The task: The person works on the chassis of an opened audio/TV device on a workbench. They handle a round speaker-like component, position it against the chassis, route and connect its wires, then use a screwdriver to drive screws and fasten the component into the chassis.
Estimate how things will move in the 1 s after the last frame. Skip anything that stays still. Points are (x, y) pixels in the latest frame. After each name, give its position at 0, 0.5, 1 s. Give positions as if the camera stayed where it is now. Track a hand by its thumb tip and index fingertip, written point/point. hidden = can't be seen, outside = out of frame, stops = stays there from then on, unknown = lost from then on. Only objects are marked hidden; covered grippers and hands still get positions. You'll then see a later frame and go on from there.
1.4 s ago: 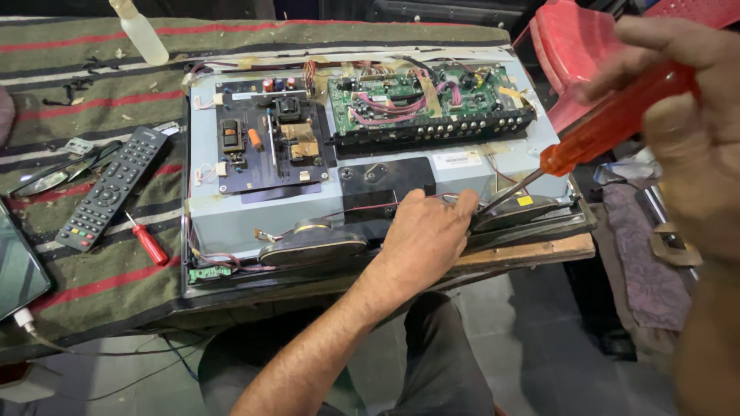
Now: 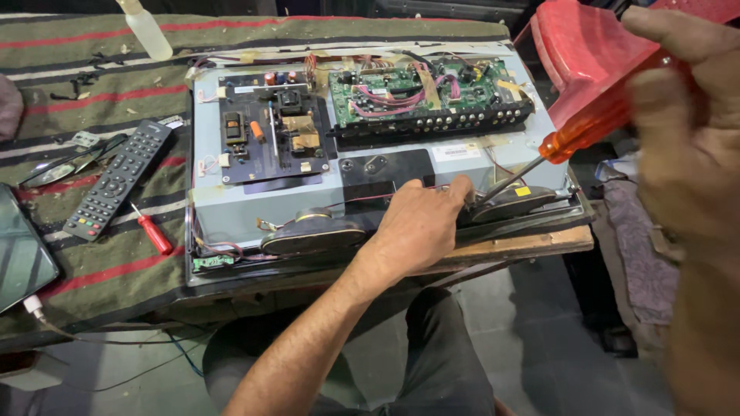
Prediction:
left hand: (449, 211)/(462, 195) (468, 227)/(463, 201) (467, 226)/(463, 209)
right hand: (632, 75)/(636, 38) (641, 94)/(628, 45) (628, 87)/(639, 46)

